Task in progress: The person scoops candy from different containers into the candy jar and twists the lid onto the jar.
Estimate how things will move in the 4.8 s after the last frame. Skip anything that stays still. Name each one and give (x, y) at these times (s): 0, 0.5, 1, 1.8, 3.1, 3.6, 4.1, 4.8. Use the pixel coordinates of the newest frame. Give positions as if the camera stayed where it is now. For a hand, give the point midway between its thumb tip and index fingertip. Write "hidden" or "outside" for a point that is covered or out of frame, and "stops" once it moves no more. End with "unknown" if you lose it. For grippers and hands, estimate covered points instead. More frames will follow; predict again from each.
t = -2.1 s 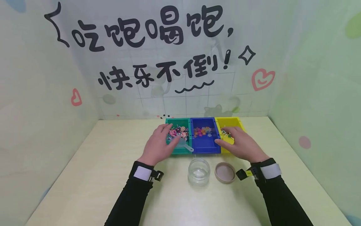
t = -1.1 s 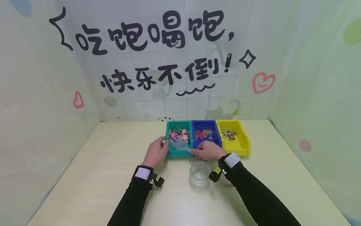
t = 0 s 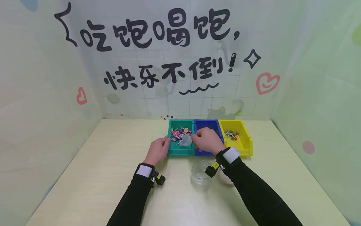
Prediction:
translucent plastic scoop: (187, 140) (187, 140) (185, 139) (183, 137) (180, 135) (180, 133) (182, 133) (188, 131)
scoopful of swirl lollipop candies: (178, 134) (178, 134) (178, 134) (177, 135) (177, 133) (177, 130) (179, 130) (181, 127)
right hand: (190, 140) (190, 141) (188, 143) (187, 142) (179, 141) (180, 140) (183, 141) (192, 139)

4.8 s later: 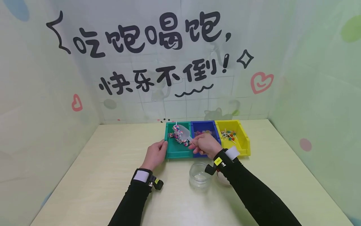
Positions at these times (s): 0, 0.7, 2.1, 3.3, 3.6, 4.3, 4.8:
translucent plastic scoop: (184, 133) (187, 131) (211, 130) (222, 144) (221, 147) (217, 151) (215, 149)
scoopful of swirl lollipop candies: (178, 129) (178, 127) (199, 131) (214, 151) (212, 155) (210, 161) (200, 175)
left hand: (165, 139) (160, 136) (190, 157) (196, 170) stops
right hand: (189, 141) (195, 137) (225, 127) (232, 133) (229, 135) (223, 137) (224, 135)

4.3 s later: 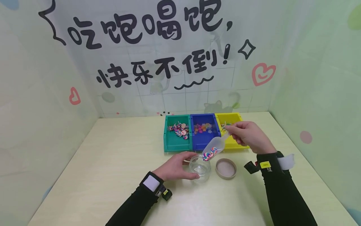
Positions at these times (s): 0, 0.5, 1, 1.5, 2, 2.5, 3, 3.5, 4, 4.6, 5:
translucent plastic scoop: (217, 145) (215, 143) (213, 141) (211, 133) (213, 116) (220, 106) (220, 109) (218, 121) (212, 131) (210, 131) (208, 130)
scoopful of swirl lollipop candies: (209, 154) (199, 169) stops
left hand: (196, 164) (196, 164) (196, 164) (196, 163) (187, 145) (172, 135) (163, 133) stops
right hand: (223, 131) (223, 129) (226, 128) (227, 126) (226, 124) (227, 122) (227, 121) (223, 125) (214, 133) (208, 137) (208, 137)

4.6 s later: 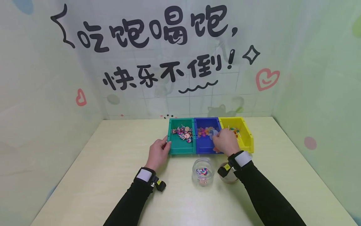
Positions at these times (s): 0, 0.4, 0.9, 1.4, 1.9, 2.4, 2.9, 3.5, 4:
translucent plastic scoop: (214, 134) (212, 134) (209, 135) (207, 136) (205, 133) (208, 131) (213, 126) (218, 121) (223, 119)
scoopful of colorful gummy candies: (206, 132) (206, 132) (204, 133) (203, 133) (202, 130) (203, 128) (207, 123) (210, 118) (213, 117)
right hand: (212, 140) (212, 141) (210, 140) (208, 141) (206, 138) (212, 139) (221, 133) (229, 128) (234, 124)

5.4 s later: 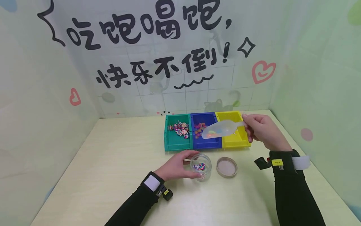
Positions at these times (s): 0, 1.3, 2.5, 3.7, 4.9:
translucent plastic scoop: (223, 129) (221, 142) (218, 126) (234, 96) (241, 124)
scoopful of colorful gummy candies: (212, 134) (200, 176) stops
left hand: (197, 162) (196, 163) (187, 146) (164, 131) (164, 133)
right hand: (238, 123) (233, 131) (233, 125) (242, 111) (242, 126)

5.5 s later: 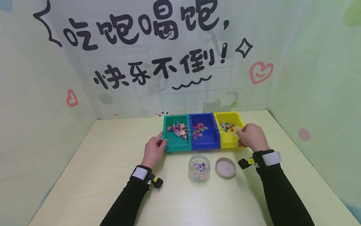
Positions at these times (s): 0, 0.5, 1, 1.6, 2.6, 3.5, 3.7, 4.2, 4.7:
translucent plastic scoop: (237, 131) (231, 129) (228, 130) (228, 128) (231, 124) (236, 117) (236, 117) (235, 116) (237, 112)
scoopful of small ball lollipops: (228, 126) (226, 126) (225, 126) (224, 125) (223, 119) (236, 117) (236, 118) (236, 116) (237, 112)
left hand: (163, 134) (162, 134) (163, 134) (163, 134) (162, 134) (163, 135) (163, 135) (163, 129) (175, 133)
right hand: (235, 134) (232, 134) (229, 133) (229, 132) (235, 131) (245, 126) (244, 125) (246, 121) (249, 116)

